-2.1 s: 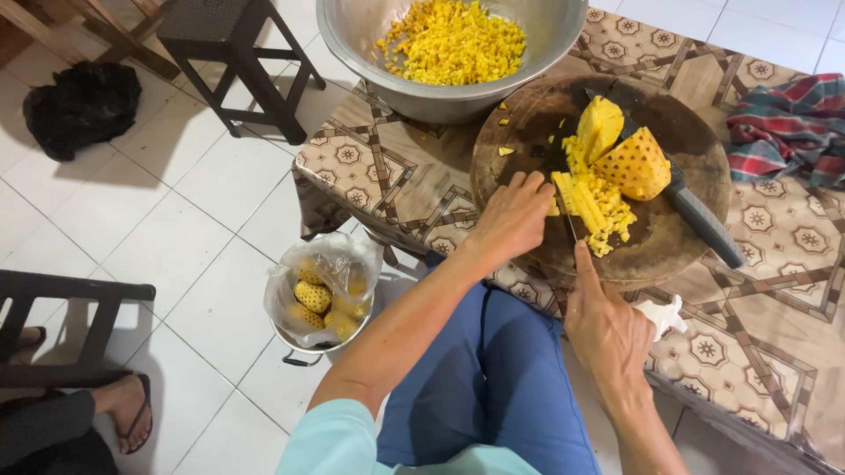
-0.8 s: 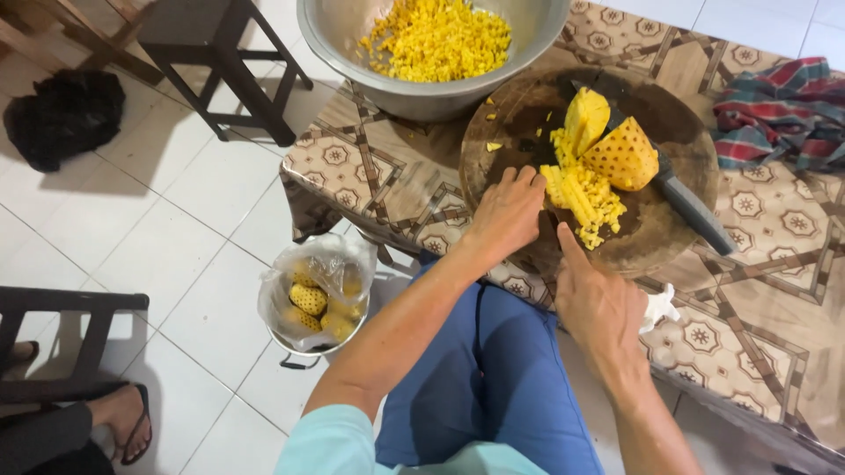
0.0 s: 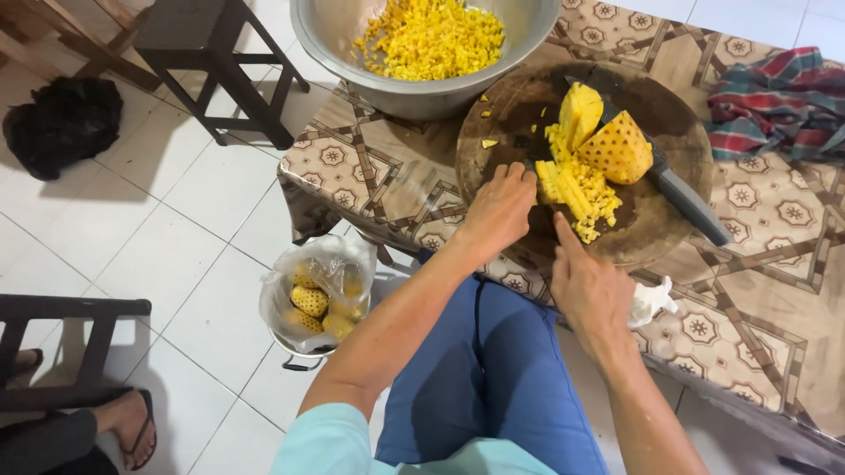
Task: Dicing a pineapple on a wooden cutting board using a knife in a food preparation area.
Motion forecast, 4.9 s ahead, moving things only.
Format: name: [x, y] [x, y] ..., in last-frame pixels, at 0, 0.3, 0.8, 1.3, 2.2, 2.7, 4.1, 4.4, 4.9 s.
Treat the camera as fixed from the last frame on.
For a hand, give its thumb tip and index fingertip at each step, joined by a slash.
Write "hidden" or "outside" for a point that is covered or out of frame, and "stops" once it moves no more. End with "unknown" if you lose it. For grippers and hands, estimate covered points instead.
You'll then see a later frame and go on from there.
small kitchen knife with dark handle: [554, 212] [545, 219] [547, 220] [546, 217] [539, 212] [538, 213] [541, 217] [535, 213] [531, 220]
right hand: [566, 253]/[559, 218] [559, 267]/[552, 226] [561, 269]/[555, 226] [563, 263]/[555, 225] [554, 256]/[542, 214] [553, 258]/[542, 215] [550, 258]/[542, 219] [546, 261]/[533, 216] [551, 262]/[539, 224]

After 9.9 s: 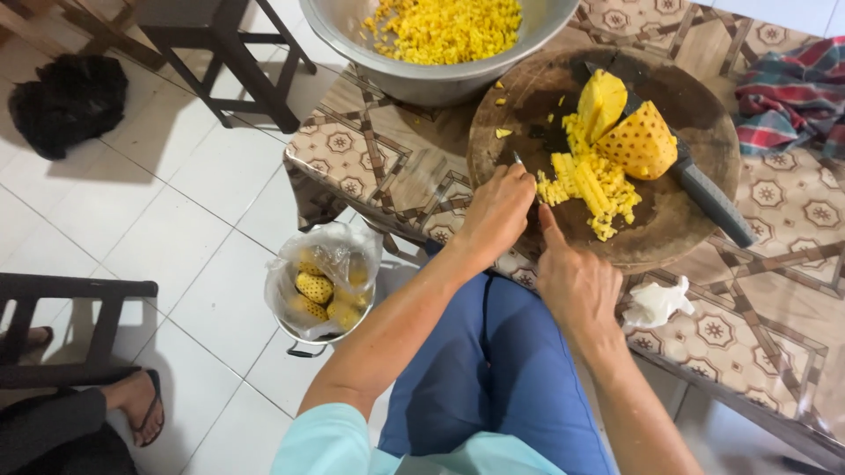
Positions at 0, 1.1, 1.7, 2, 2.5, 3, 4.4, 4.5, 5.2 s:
small kitchen knife with dark handle: [540, 202] [563, 214] [552, 216] [564, 216] [552, 216] [564, 214] [578, 201] [580, 201] [573, 213]
bunch of long pineapple strips: [590, 187] [590, 187] [590, 187] [590, 187] [590, 187] [593, 187] [543, 183] [543, 189] [536, 184]
left hand: [516, 204]/[522, 197] [525, 204]/[532, 198] [523, 201]/[529, 202] [519, 199]/[528, 200] [521, 202]/[531, 193] [545, 192]/[562, 186] [531, 194]/[532, 182] [530, 197]/[534, 184] [523, 195]/[529, 181]
right hand: [554, 252]/[544, 208] [577, 267]/[570, 226] [566, 266]/[557, 227] [570, 262]/[566, 222] [566, 260]/[554, 219] [571, 262]/[562, 220] [592, 242]/[588, 205] [593, 244]/[590, 206] [587, 256]/[587, 219]

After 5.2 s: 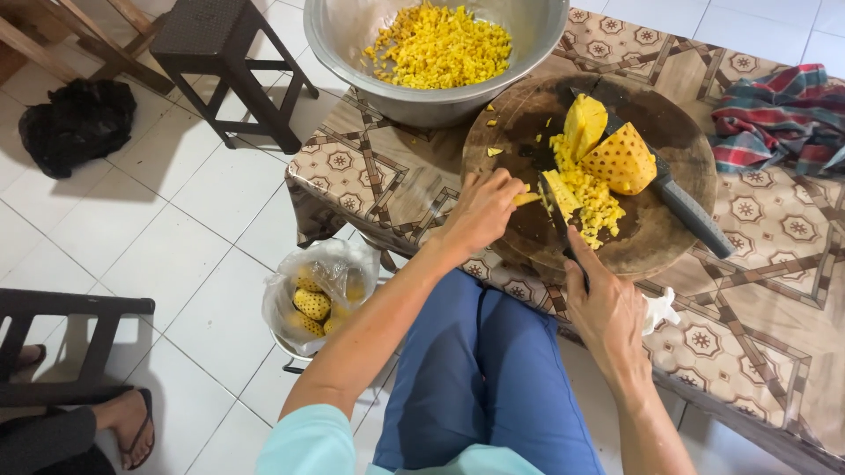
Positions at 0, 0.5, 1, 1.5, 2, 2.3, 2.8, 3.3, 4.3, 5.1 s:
left hand: [515, 210]/[520, 198] [519, 201]/[521, 192] [527, 216]/[524, 207] [525, 212]/[530, 201] [529, 210]/[530, 209] [520, 214]/[532, 207] [520, 218]/[536, 206] [519, 218]/[526, 213] [515, 217]/[524, 202] [519, 228]/[525, 215]
right hand: [575, 267]/[574, 231] [574, 268]/[572, 233] [573, 264]/[569, 228] [573, 274]/[562, 237] [579, 274]/[570, 239] [581, 280]/[570, 243] [577, 275]/[568, 241] [577, 282]/[566, 247] [579, 275]/[572, 243] [564, 276]/[555, 242]

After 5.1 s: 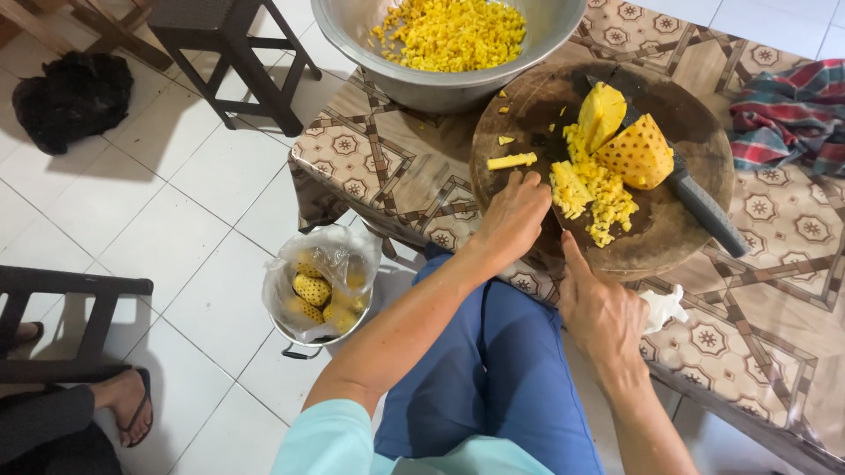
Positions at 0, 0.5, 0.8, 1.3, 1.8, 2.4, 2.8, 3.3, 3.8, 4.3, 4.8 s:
left hand: [529, 221]/[536, 207] [528, 224]/[532, 211] [527, 221]/[531, 212] [516, 222]/[523, 210] [509, 214]/[517, 204] [530, 219]/[537, 200] [537, 214]/[537, 202] [531, 209]/[536, 205] [531, 215]/[536, 203] [526, 211]/[533, 204] [524, 213]/[532, 205]

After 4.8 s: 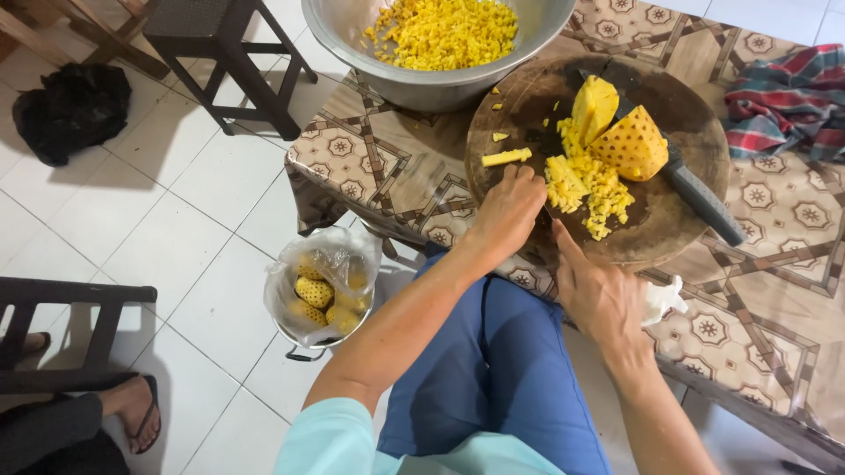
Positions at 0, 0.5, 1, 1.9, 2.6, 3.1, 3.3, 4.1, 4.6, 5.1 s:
small kitchen knife with dark handle: [552, 219] [558, 218] [560, 218] [569, 223] [570, 224] [568, 222] [561, 221] [568, 219] [560, 216] [563, 210]
left hand: [519, 209]/[527, 201] [517, 211]/[527, 196] [515, 209]/[526, 197] [529, 211]/[540, 186] [527, 203]/[542, 182] [525, 206]/[539, 182] [525, 207]/[538, 184] [516, 169]/[524, 155] [525, 193]/[532, 188] [524, 194]/[529, 188]
right hand: [570, 258]/[559, 227] [579, 258]/[567, 225] [581, 258]/[571, 228] [575, 263]/[570, 224] [579, 261]/[573, 225] stops

